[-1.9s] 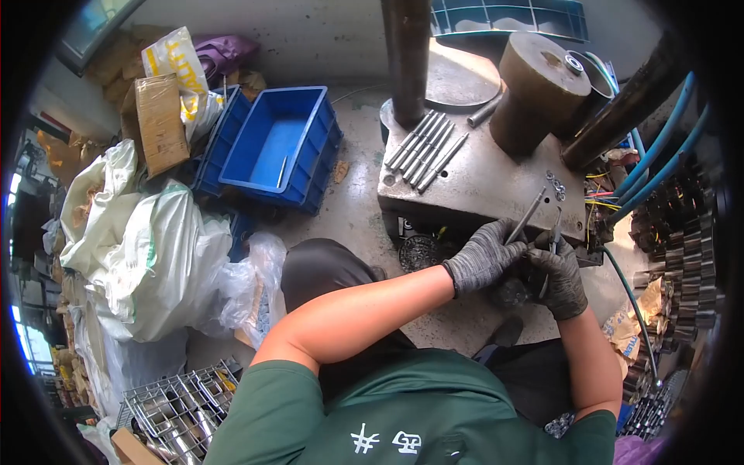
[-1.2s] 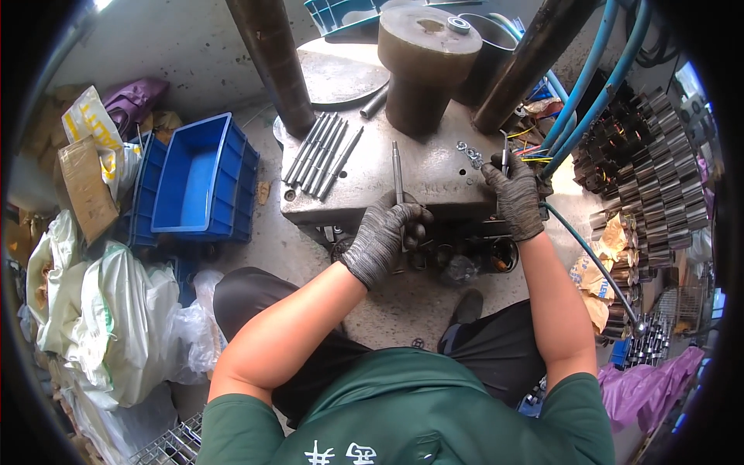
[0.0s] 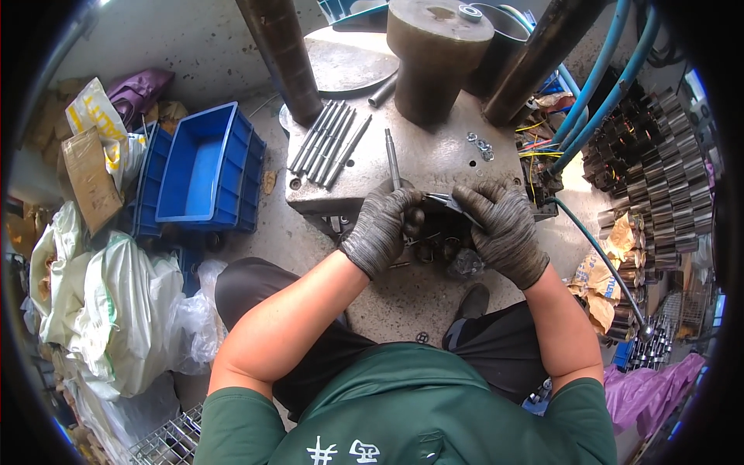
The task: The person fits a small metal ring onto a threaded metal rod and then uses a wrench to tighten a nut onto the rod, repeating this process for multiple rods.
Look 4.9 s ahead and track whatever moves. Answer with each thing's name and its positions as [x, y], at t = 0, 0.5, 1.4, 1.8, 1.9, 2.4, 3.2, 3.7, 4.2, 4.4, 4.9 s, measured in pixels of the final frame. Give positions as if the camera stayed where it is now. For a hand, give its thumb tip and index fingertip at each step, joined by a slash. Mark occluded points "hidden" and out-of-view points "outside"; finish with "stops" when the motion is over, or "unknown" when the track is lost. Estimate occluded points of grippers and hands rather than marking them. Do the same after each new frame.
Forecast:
steel rod with stepped end: [395, 177] [393, 177] [405, 171] [435, 187] [437, 187] [446, 203] [437, 189] [446, 188] [444, 197] [446, 197] [445, 191]
bent-nose circlip pliers: [459, 209] [457, 209] [466, 208] [504, 190] [503, 195] [498, 216] [462, 226] [480, 224] [480, 234] [481, 233] [507, 202]
small metal retaining ring: hidden hidden [430, 191] [476, 162] [469, 170] [460, 202] [424, 210] [438, 212] [441, 224] [442, 225] hidden
left hand: [416, 193]/[410, 190] [416, 192]/[410, 192] [415, 191]/[418, 189] [422, 206]/[424, 194] [421, 206]/[423, 194] [424, 214]/[437, 197] [412, 206]/[431, 185] [436, 209]/[445, 178] [441, 223]/[451, 189] [440, 224]/[451, 191] [440, 216]/[450, 198]
right hand: [478, 225]/[458, 190] [477, 225]/[455, 191] [483, 221]/[464, 190] [499, 206]/[497, 176] [500, 214]/[495, 184] [500, 233]/[489, 199] [461, 246]/[450, 211] [479, 247]/[463, 209] [490, 257]/[465, 233] [490, 254]/[465, 236] [503, 220]/[495, 192]

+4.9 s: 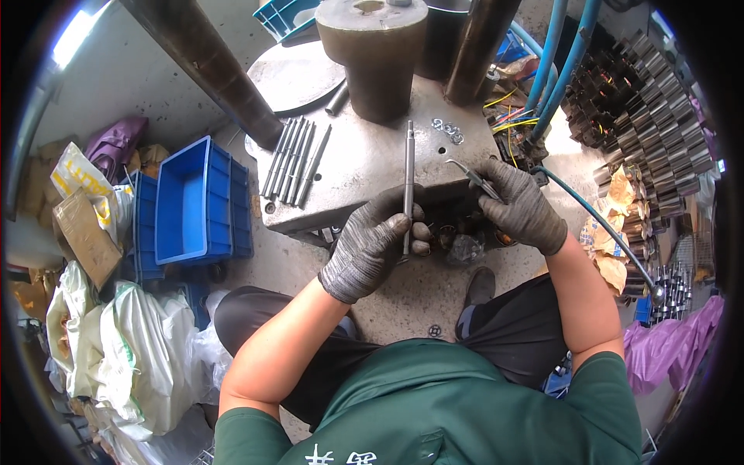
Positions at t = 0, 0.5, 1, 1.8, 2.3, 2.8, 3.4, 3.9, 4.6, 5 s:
steel rod with stepped end: [409, 187] [399, 180] [389, 180] [366, 172] [354, 177] [353, 176] [382, 173] [405, 191] [420, 211] [415, 215]
bent-nose circlip pliers: [481, 184] [453, 188] [464, 171] [440, 197] [431, 210] [431, 209] [461, 184] [487, 183] [459, 221] [456, 226]
small metal retaining ring: hidden hidden hidden hidden [385, 200] [386, 200] [413, 159] [439, 162] [413, 219] [410, 224]
left hand: [406, 215]/[419, 193] [383, 199]/[401, 179] [404, 212]/[405, 197] [391, 191]/[398, 199] [379, 189]/[382, 199] [380, 192]/[376, 197] [383, 195]/[388, 177] [386, 214]/[395, 191] [408, 218]/[419, 207] [405, 218]/[417, 213]
right hand: [481, 202]/[468, 176] [457, 192]/[454, 176] [442, 192]/[443, 180] [445, 231]/[430, 179] [459, 225]/[430, 192] [459, 225]/[431, 193] [463, 203]/[455, 172] [483, 201]/[478, 173] [467, 246]/[456, 206] [466, 248]/[451, 210]

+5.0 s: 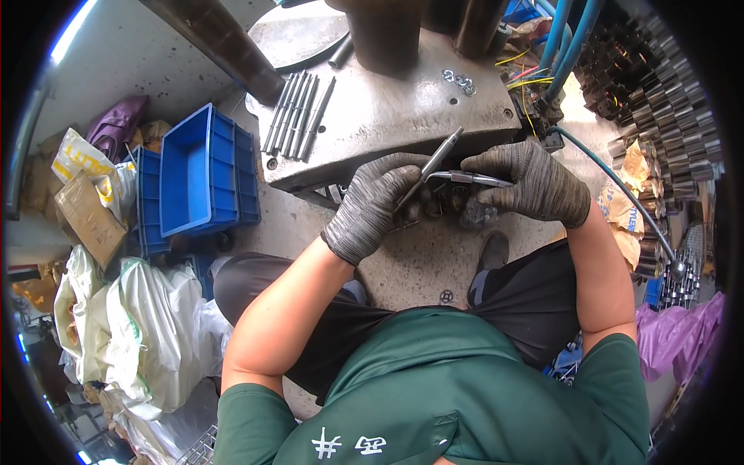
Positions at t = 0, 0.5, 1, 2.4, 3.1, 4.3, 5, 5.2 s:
steel rod with stepped end: [429, 166] [394, 157] [385, 136] [399, 147] [405, 148] [443, 160] [407, 143] [411, 130]
bent-nose circlip pliers: [473, 179] [468, 163] [468, 173] [457, 184] [458, 182] [477, 193] [508, 127] [507, 118]
small metal retaining ring: [423, 177] hidden hidden [403, 177] [405, 178] [425, 192] hidden hidden
left hand: [418, 168]/[430, 165] [386, 155]/[417, 146] [398, 163]/[386, 125] [413, 185]/[419, 146] [417, 189]/[423, 148] [432, 198]/[445, 168] [418, 188]/[427, 148] [415, 172]/[426, 170]
right hand: [484, 203]/[467, 162] [477, 193]/[451, 170] [482, 205]/[469, 153] [478, 197]/[459, 157] [484, 201]/[457, 156] [492, 205]/[473, 168] [520, 141]/[492, 130] [522, 141]/[493, 124]

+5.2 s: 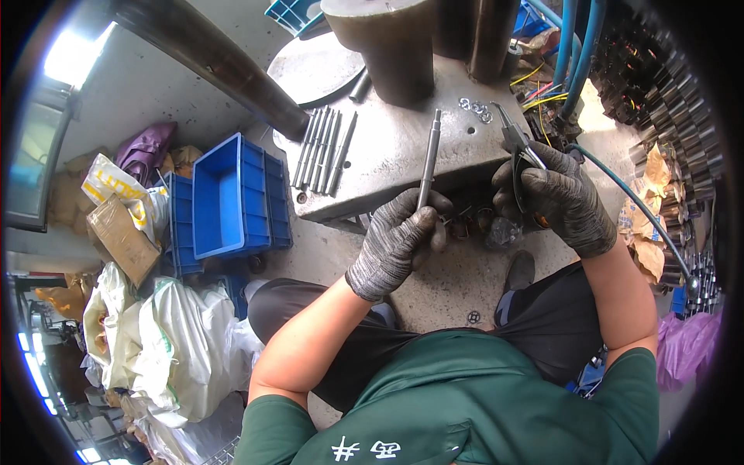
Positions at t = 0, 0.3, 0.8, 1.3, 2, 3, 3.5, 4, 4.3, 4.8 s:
steel rod with stepped end: [429, 166] [400, 148] [352, 135] hidden hidden hidden hidden hidden hidden hidden
bent-nose circlip pliers: [518, 150] [517, 135] [500, 93] [494, 97] [480, 104] [494, 106] [514, 109] [522, 119] stops
bunch of steel rods: [323, 150] [323, 150] [323, 150] [336, 146] [337, 197] [289, 144] [223, 203] [259, 223] stops
left hand: [434, 208]/[445, 203] [396, 176]/[401, 179] [368, 172]/[352, 161] [339, 173]/[312, 132] [366, 204]/[362, 177] [325, 137]/[308, 124] [235, 195]/[233, 198] [257, 222]/[250, 223] [249, 233]/[246, 233] [251, 210]/[253, 195]
right hand: [533, 173]/[506, 155] [523, 154]/[506, 138] [492, 113]/[488, 81] [487, 106]/[494, 77] [485, 114]/[490, 89] [501, 113]/[504, 93] [521, 120]/[522, 99] [532, 127]/[533, 105] [524, 126]/[524, 106] [530, 128]/[529, 108]

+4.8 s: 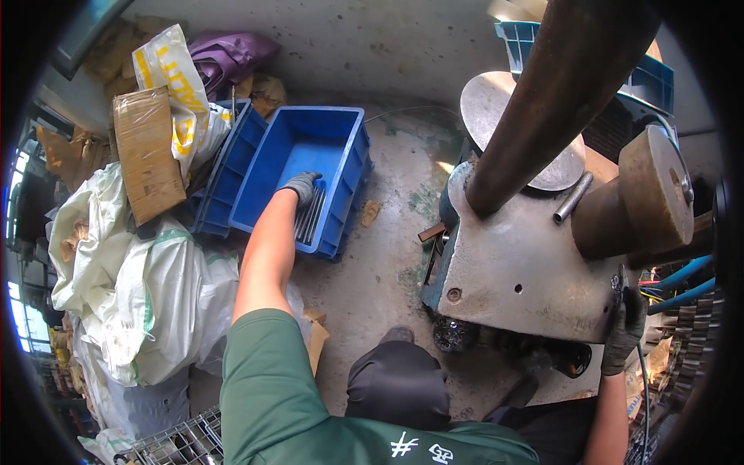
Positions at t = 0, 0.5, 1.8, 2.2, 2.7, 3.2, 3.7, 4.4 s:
bent-nose circlip pliers: [618, 293] [619, 289] [615, 274] [596, 275] [613, 285] [630, 294] stops
bunch of steel rods: [309, 213] [307, 215] [290, 203] [290, 203] [290, 203] [313, 216] [310, 217] [299, 217]
left hand: [310, 195]/[319, 179] [317, 182]/[311, 175] [326, 222]/[307, 200] [319, 209]/[306, 196] [281, 192]/[287, 186] [296, 193]/[303, 183] [308, 199]/[323, 188] [277, 194]/[277, 180]
right hand: [622, 306]/[631, 290] [623, 300]/[632, 284] [620, 290]/[627, 275] [621, 295]/[628, 283] [621, 301]/[630, 289] [631, 309]/[638, 293] [630, 308]/[636, 292] [627, 307]/[631, 293]

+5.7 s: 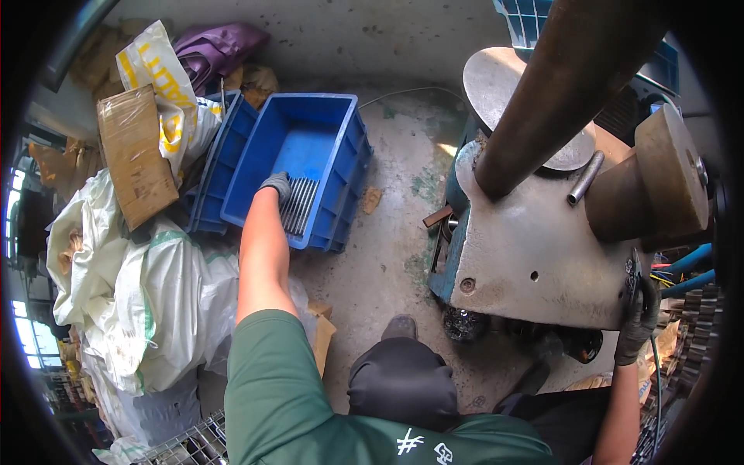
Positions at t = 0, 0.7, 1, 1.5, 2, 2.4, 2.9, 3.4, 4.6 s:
bunch of steel rods: [298, 206] hidden hidden hidden hidden hidden hidden hidden [321, 271]
left hand: [282, 190]/[285, 172] [469, 287]/[458, 271] [553, 268]/[545, 248] [527, 203]/[515, 193] [531, 205]/[518, 201] [530, 203]/[518, 198] [524, 198]/[513, 191] [514, 186]/[502, 180] [563, 238]/[546, 228]
right hand: [639, 295]/[643, 280] [639, 377]/[651, 366] [619, 428]/[623, 421] [595, 407]/[600, 405] [582, 398]/[591, 409] [582, 400]/[591, 409] [579, 398]/[589, 404] [578, 401]/[590, 403] [584, 384]/[593, 379]

